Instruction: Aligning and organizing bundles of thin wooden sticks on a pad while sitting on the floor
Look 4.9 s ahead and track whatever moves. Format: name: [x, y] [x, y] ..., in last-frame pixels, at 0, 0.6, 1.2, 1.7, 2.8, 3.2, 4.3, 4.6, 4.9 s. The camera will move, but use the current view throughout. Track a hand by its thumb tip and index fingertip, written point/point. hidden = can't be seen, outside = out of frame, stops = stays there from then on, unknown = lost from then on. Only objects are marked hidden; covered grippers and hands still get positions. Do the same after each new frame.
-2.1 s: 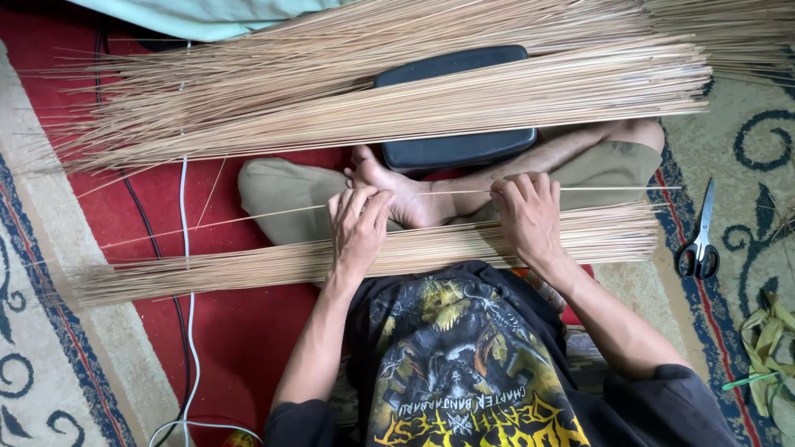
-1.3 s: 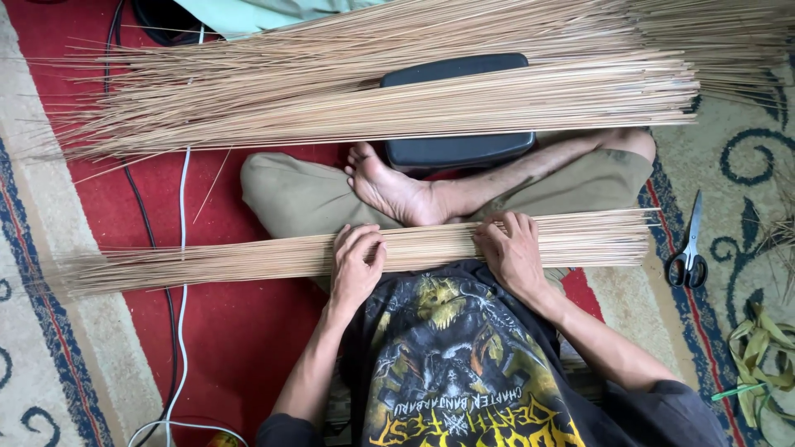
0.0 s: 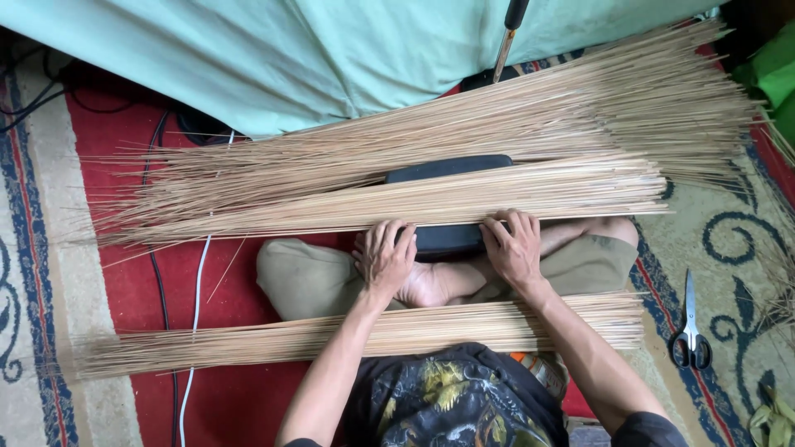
thin wooden stick: hidden [403, 235] [403, 241] [404, 261] [394, 348] hidden hidden hidden hidden
left hand: [416, 233]/[415, 226] [412, 245]/[415, 232] [414, 244]/[415, 237] [411, 260]/[409, 258] [398, 356]/[384, 354] [403, 340]/[390, 333] [418, 239]/[413, 215] stops
right hand: [480, 224]/[484, 222] [482, 230]/[484, 227] [483, 229]/[487, 227] [480, 252]/[485, 251] [474, 348]/[478, 341] [480, 321]/[483, 314] [487, 221]/[486, 204] stops

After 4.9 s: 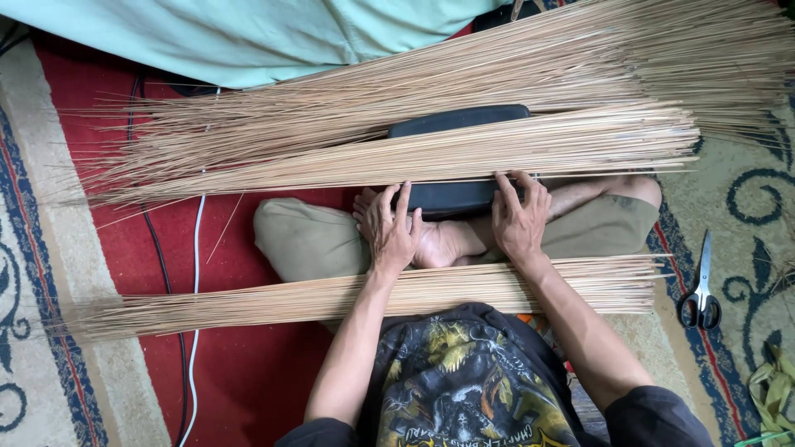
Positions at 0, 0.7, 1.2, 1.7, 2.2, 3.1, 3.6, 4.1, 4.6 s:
thin wooden stick: hidden [406, 183] [407, 186] [405, 198] [402, 218] [393, 293] hidden hidden hidden
left hand: [420, 208]/[413, 182] [420, 208]/[412, 181] [419, 206]/[409, 185] [409, 204]/[405, 197] [402, 218]/[396, 217] [374, 304]/[370, 304] [395, 245]/[392, 243] [407, 185]/[409, 180] [408, 179]/[410, 173]
right hand: [497, 189]/[494, 171] [497, 189]/[496, 174] [498, 187]/[496, 175] [495, 193]/[497, 189] [491, 213]/[501, 213] [479, 292]/[484, 287] [492, 240]/[496, 233] [493, 180]/[492, 177] [491, 169]/[493, 169]

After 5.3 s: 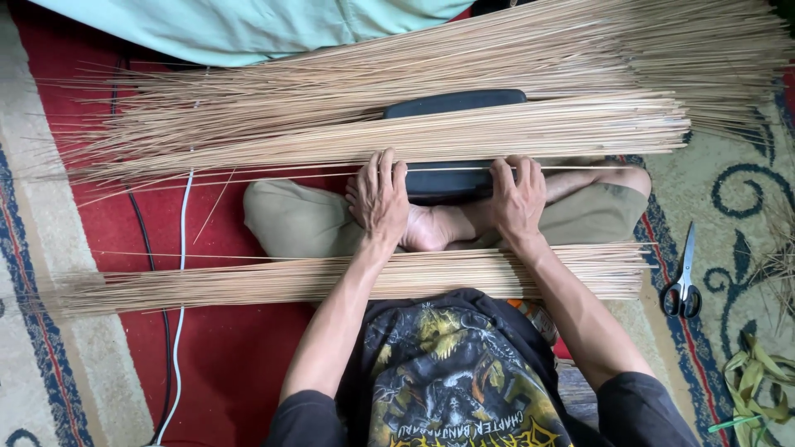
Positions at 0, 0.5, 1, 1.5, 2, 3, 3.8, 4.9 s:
thin wooden stick: [373, 173] [366, 220] [379, 241] [383, 246] [385, 248] [384, 257] [388, 266] [390, 266]
left hand: [400, 167]/[400, 159] [393, 218]/[394, 214] [400, 242]/[401, 239] [397, 249]/[396, 247] [393, 251]/[393, 247] [458, 262]/[454, 258] [442, 269]/[436, 265] [396, 276]/[395, 270]
right hand: [493, 165]/[495, 166] [485, 221]/[490, 215] [472, 247]/[477, 242] [481, 247]/[489, 245] [474, 247]/[483, 221] [459, 267]/[465, 259] [457, 277]/[466, 266] [474, 277]/[477, 261]

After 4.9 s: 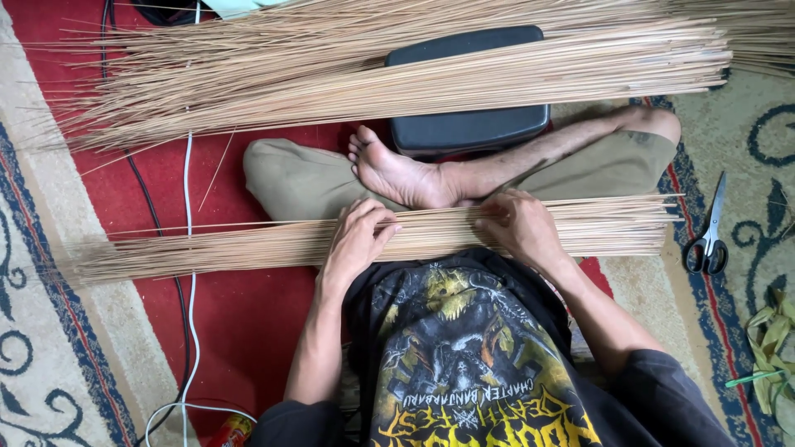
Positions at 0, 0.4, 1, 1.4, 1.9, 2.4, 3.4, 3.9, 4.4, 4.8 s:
thin wooden stick: hidden hidden hidden hidden [420, 108] [411, 143] [392, 228] [385, 209] stops
left hand: [398, 228]/[396, 223] [408, 185]/[407, 178] [420, 117]/[417, 115] [420, 114]/[418, 112] [419, 111]/[418, 106] [406, 145]/[402, 140] [386, 240]/[389, 240] [400, 180]/[399, 177] [413, 129]/[411, 115] [410, 127]/[407, 115]
right hand: [479, 228]/[482, 212] [498, 175]/[505, 168] [508, 101]/[511, 103] [509, 97]/[513, 101] [506, 101]/[514, 103] [512, 141]/[516, 137] [501, 235]/[499, 233] [518, 170]/[522, 162] [516, 114]/[518, 110] [513, 114]/[518, 111]

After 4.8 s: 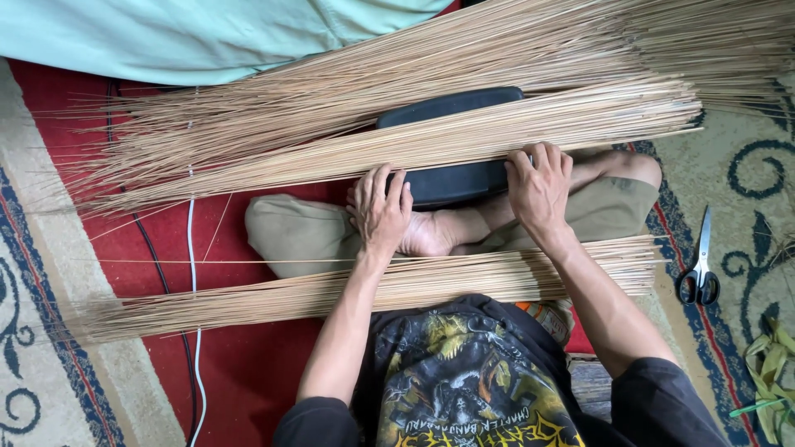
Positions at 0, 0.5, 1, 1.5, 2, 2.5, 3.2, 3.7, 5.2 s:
thin wooden stick: hidden [404, 170] [404, 173] [388, 217] [383, 281] hidden hidden hidden hidden
left hand: [408, 181]/[405, 170] [407, 174]/[403, 170] [410, 173]/[406, 172] [391, 219]/[390, 215] [372, 289]/[369, 287] [402, 272]/[398, 266] [544, 187]/[568, 143] [546, 178]/[575, 136] [556, 165]/[586, 131]
right hand: [507, 162]/[512, 159] [507, 160]/[512, 157] [509, 159]/[512, 157] [495, 199]/[501, 198] [482, 271]/[489, 271] [501, 253]/[508, 247] [587, 148]/[614, 153] [600, 143]/[617, 148] [664, 139]/[679, 128]

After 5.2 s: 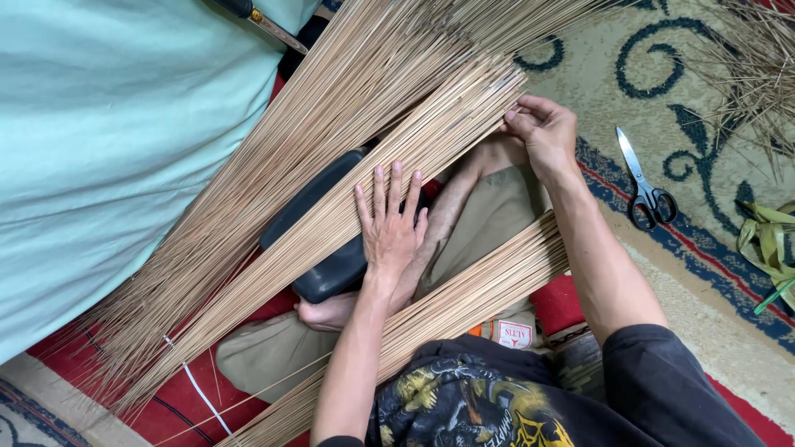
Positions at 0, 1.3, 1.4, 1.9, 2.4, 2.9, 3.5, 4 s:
thin wooden stick: hidden hidden hidden hidden hidden [329, 318] [353, 351] [360, 361]
left hand: [422, 204]/[420, 171] [368, 230]/[359, 218] [353, 233]/[350, 226] [352, 238]/[349, 232] [318, 276]/[313, 272] [297, 348]/[296, 341] [328, 376]/[329, 367] [337, 381]/[335, 379]
right hand: [509, 116]/[519, 97] [459, 151]/[459, 142] [450, 155]/[449, 150] [428, 166]/[431, 165] [459, 170]/[463, 168] [463, 209]/[456, 204] [452, 279]/[449, 274] [448, 300]/[449, 293]

